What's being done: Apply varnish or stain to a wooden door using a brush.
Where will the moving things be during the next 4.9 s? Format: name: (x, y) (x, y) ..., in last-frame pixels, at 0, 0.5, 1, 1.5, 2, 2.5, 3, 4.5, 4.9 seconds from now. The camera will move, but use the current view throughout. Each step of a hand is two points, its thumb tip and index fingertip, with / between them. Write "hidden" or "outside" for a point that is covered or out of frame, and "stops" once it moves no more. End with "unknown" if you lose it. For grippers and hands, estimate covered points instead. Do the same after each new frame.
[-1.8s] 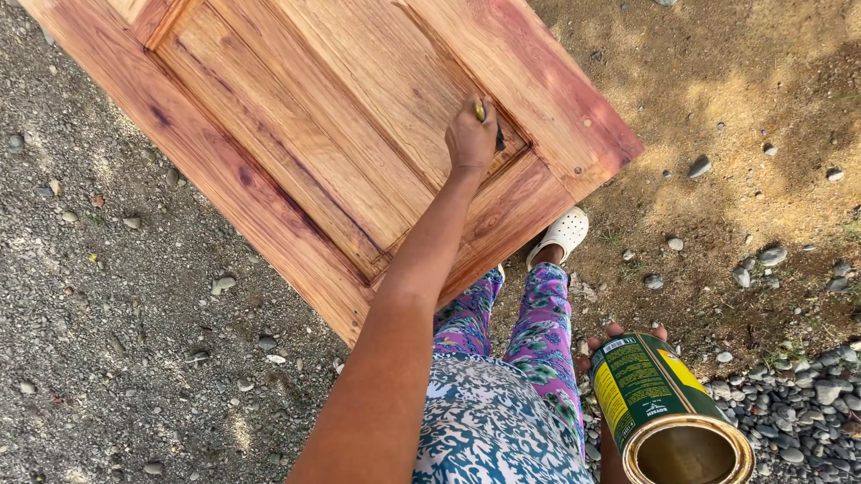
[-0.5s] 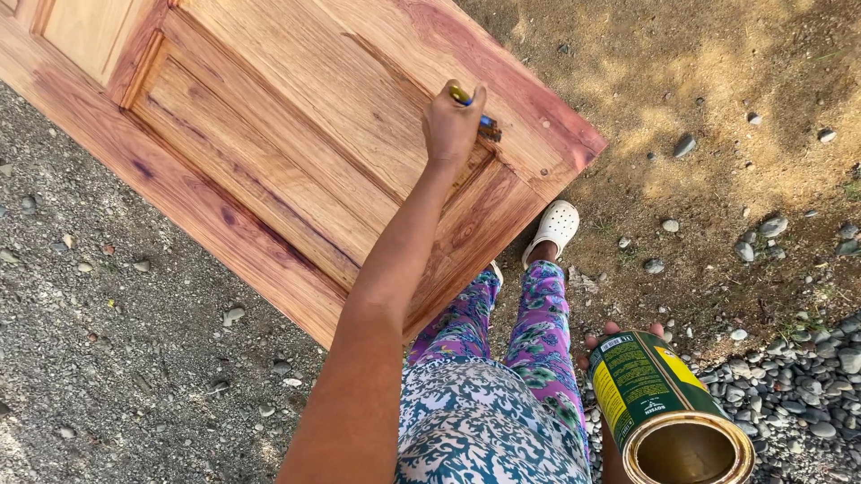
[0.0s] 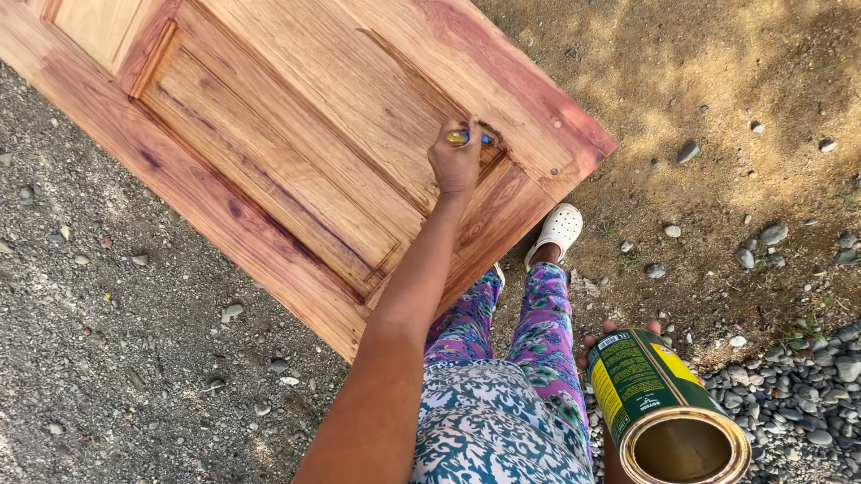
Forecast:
blue and yellow paintbrush: (476, 137) (438, 179) (407, 203) (423, 166) (421, 139) (436, 161) (426, 184) (333, 146) (427, 203)
green and yellow varnish can: (662, 407) (654, 411) (655, 401) (654, 413) (656, 409) (656, 396) (655, 402) (635, 408) (635, 411)
left hand: (479, 123)/(474, 137) (439, 170)/(436, 170) (417, 184)/(405, 172) (430, 168)/(424, 164) (427, 146)/(425, 146) (432, 158)/(427, 155) (424, 175)/(422, 176) (333, 137)/(335, 153) (428, 187)/(427, 196)
right hand: (661, 336)/(623, 325) (652, 338)/(621, 333) (646, 330)/(605, 330) (651, 334)/(620, 340) (658, 337)/(609, 336) (650, 322)/(597, 328) (649, 327)/(606, 327) (665, 367)/(620, 324) (664, 370)/(620, 328)

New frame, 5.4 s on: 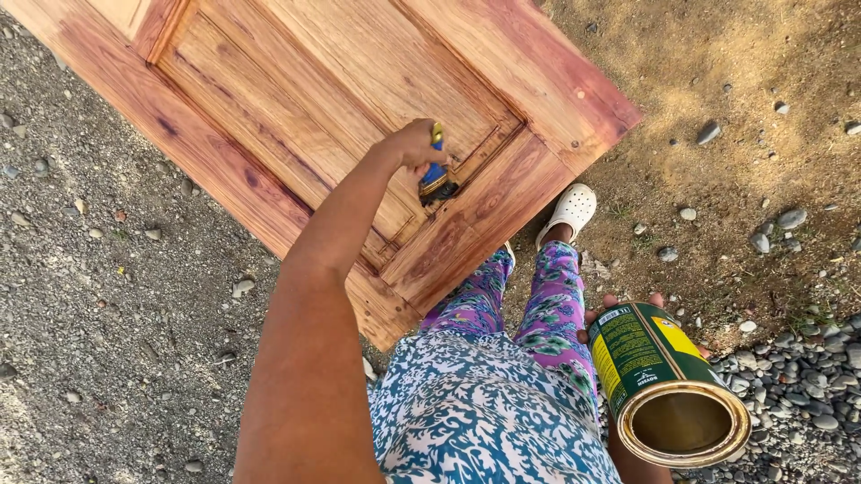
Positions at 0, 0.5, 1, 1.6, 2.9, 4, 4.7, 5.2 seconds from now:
blue and yellow paintbrush: (435, 171) (459, 165) (464, 157) (464, 197) (444, 305) (717, 408) (688, 386) (688, 384)
green and yellow varnish can: (665, 383) (671, 393) (664, 393) (665, 385) (662, 296) (640, 300) (641, 316) (654, 330)
left hand: (449, 158)/(439, 156) (474, 158)/(461, 164) (478, 150)/(465, 155) (470, 214)/(473, 203) (366, 304)/(375, 289) (737, 436)/(724, 415) (702, 412)/(687, 396) (694, 419)/(683, 399)
right hand: (702, 350)/(658, 304) (710, 363)/(668, 315) (708, 360)/(665, 312) (711, 353)/(665, 303) (718, 287)/(685, 250) (737, 301)/(673, 241) (735, 313)/(670, 256) (747, 325)/(682, 262)

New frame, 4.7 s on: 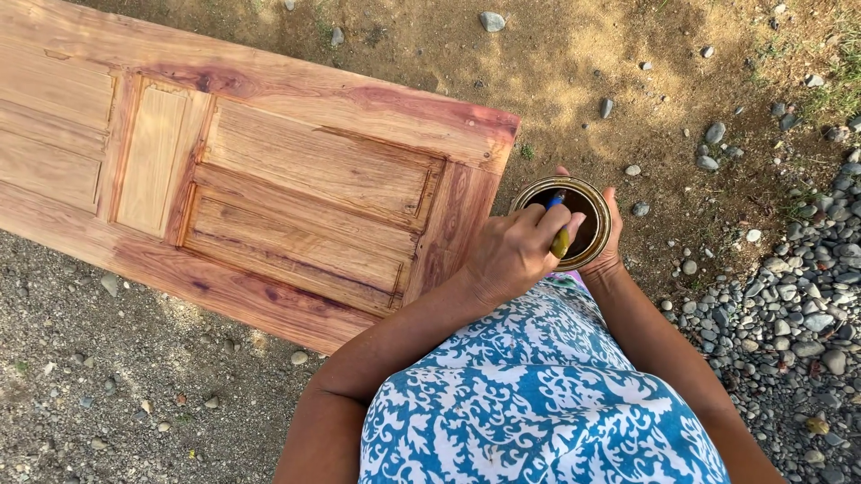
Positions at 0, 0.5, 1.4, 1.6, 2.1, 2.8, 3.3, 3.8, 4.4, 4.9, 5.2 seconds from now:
blue and yellow paintbrush: (557, 215) (561, 216) (547, 211) (549, 201) (527, 196) (519, 193) (527, 208) (509, 211) (433, 137) (455, 138) (371, 101)
green and yellow varnish can: (568, 223) (573, 223) (557, 207) (560, 205) (561, 211) (553, 197) (545, 191) (558, 187) (593, 178) (649, 259) (636, 266)
left hand: (575, 226)/(561, 222) (579, 236)/(564, 227) (568, 203)/(554, 202) (560, 188)/(553, 191) (517, 163)/(517, 171) (536, 204)/(517, 201) (542, 243)/(543, 232) (533, 244)/(517, 227) (387, 130)/(394, 137) (451, 133)/(449, 133) (369, 90)/(365, 96)
right hand: (618, 183)/(559, 173) (621, 183)/(559, 169) (608, 178)/(557, 173) (609, 175)/(559, 169) (608, 167)/(544, 163) (608, 171)/(559, 163) (604, 173)/(556, 167) (611, 167)/(562, 157) (620, 162)/(563, 152) (639, 213)/(611, 211) (631, 235)/(603, 224)

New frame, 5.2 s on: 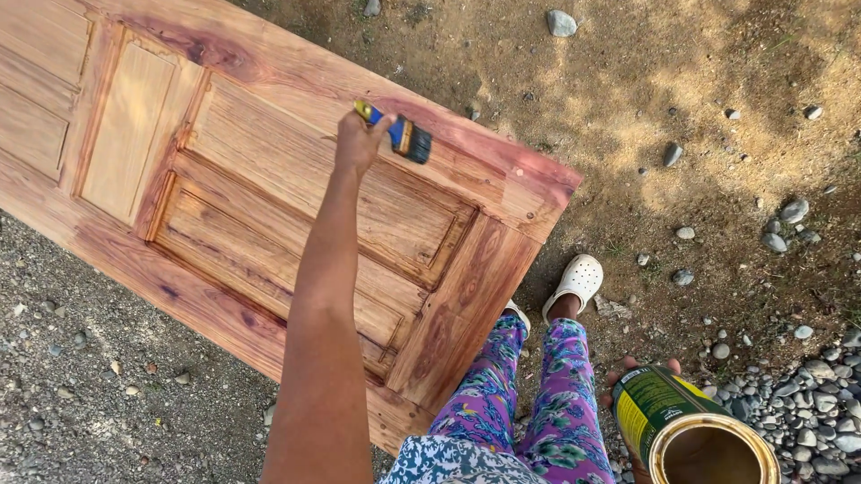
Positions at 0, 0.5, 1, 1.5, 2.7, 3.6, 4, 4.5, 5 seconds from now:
blue and yellow paintbrush: (394, 130) (602, 220) (398, 101) (540, 167) (572, 257) (514, 217) (545, 216) (497, 217) (530, 244)
green and yellow varnish can: (686, 433) (717, 435) (719, 451) (732, 466) (723, 477) stops
left hand: (393, 117)/(387, 123) (597, 224)/(594, 220) (409, 99)/(405, 104) (541, 155)/(542, 159) (565, 266)/(571, 254) (514, 209)/(511, 214) (553, 212)/(546, 213) (499, 212)/(498, 216) (536, 254)/(533, 248)
right hand: (687, 386)/(654, 361) (705, 369)/(673, 352) (712, 392)/(693, 379) (725, 405)/(711, 388) (718, 423)/(706, 395) (720, 429)/(705, 402) (720, 418)/(709, 390) (714, 410)/(704, 388) (710, 404)/(697, 390)

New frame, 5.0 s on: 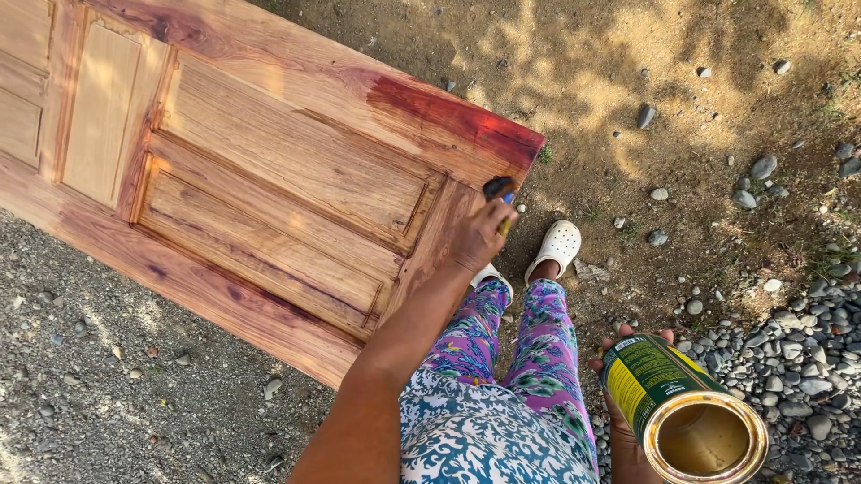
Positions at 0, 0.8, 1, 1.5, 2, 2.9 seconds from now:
blue and yellow paintbrush: (504, 204) (398, 138) (421, 175) (323, 104) (327, 76) (272, 58)
green and yellow varnish can: (681, 406) (648, 374) (632, 363) (615, 354) (599, 332) (599, 335)
left hand: (511, 214)/(508, 208) (406, 145)/(407, 142) (416, 176)/(416, 169) (338, 110)/(335, 106) (324, 68)/(327, 71) (291, 57)/(286, 50)
right hand: (675, 346)/(661, 332) (649, 324)/(603, 319) (635, 306)/(589, 309) (623, 312)/(579, 318) (612, 305)/(568, 309) (615, 315)/(580, 308)

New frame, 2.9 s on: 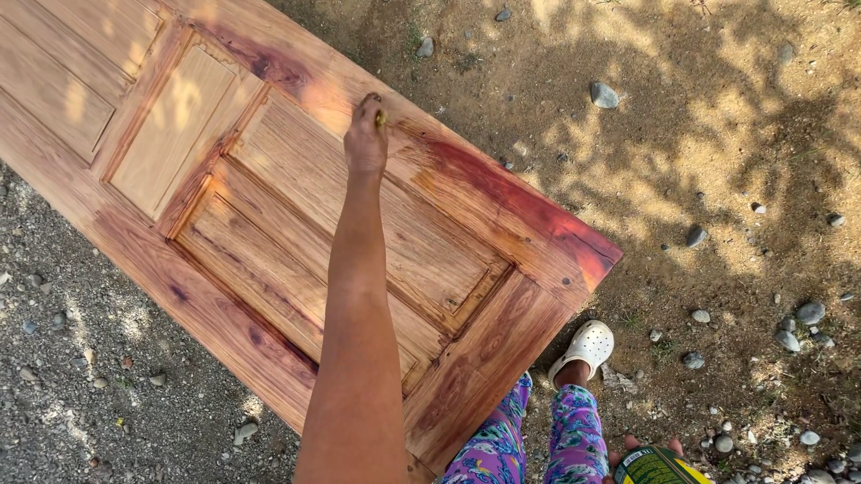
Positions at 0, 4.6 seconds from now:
blue and yellow paintbrush: (378, 116) (434, 196)
left hand: (397, 118)/(393, 111) (446, 210)/(447, 205)

